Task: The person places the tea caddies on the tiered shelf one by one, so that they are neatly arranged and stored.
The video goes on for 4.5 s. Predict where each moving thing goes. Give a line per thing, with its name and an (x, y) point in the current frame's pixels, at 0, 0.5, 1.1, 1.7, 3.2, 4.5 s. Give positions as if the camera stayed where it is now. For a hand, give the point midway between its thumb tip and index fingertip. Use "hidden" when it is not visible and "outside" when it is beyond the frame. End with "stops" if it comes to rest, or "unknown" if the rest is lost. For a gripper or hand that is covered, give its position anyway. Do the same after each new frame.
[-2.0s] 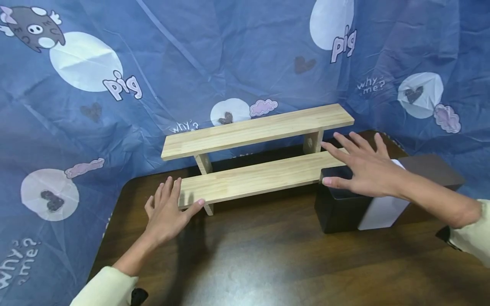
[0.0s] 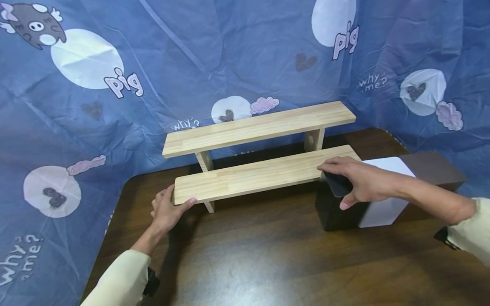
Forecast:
black tea caddy: (342, 200) (342, 199) (338, 202) (332, 201) (301, 182) (246, 154)
right hand: (321, 185) (321, 185) (318, 188) (312, 187) (279, 166) (225, 139)

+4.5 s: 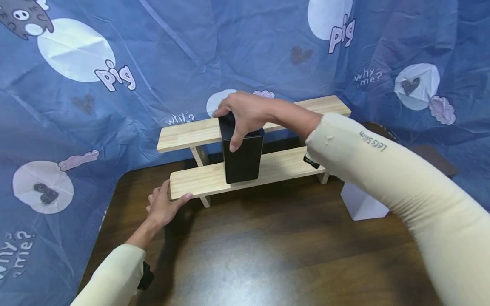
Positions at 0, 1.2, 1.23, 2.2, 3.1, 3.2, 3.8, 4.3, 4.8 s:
black tea caddy: (242, 149) (229, 155) (229, 154) (228, 150) stops
right hand: (220, 134) (206, 139) (206, 139) (214, 134) (270, 149) (277, 151) (307, 162) (328, 167) (351, 175)

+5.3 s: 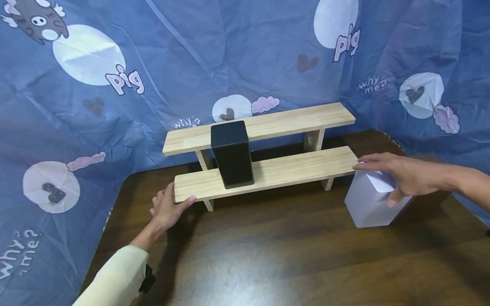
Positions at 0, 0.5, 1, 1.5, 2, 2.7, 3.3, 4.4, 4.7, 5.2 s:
white tea caddy: (378, 196) (380, 196) (380, 198) (378, 199) (372, 199) (360, 198) (346, 190) (312, 156) (306, 147) (290, 145)
right hand: (362, 186) (361, 184) (359, 187) (356, 188) (351, 189) (339, 188) (325, 182) (296, 144) (289, 136) (273, 131)

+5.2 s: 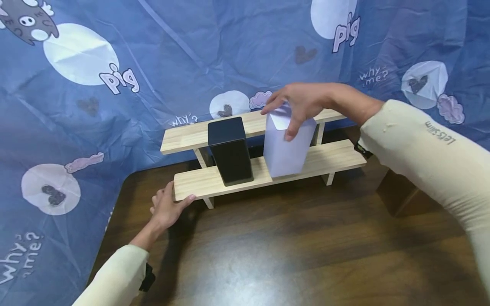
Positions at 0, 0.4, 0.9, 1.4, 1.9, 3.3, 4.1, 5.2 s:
brown tea caddy: (405, 190) (405, 190) (405, 190) (405, 190) (405, 190) (405, 190) (406, 181) (401, 179)
right hand: (270, 128) (265, 132) (261, 134) (259, 129) (284, 131) (381, 163) (389, 172) (383, 169)

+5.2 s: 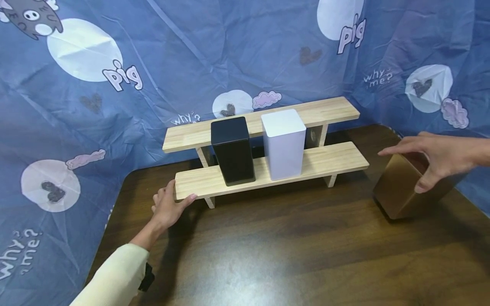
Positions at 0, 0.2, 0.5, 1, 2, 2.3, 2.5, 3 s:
brown tea caddy: (415, 184) (416, 185) (415, 184) (405, 158) (358, 135) (349, 134) (343, 133) (334, 136)
right hand: (387, 171) (386, 171) (384, 167) (379, 140) (330, 119) (321, 119) (316, 120) (308, 125)

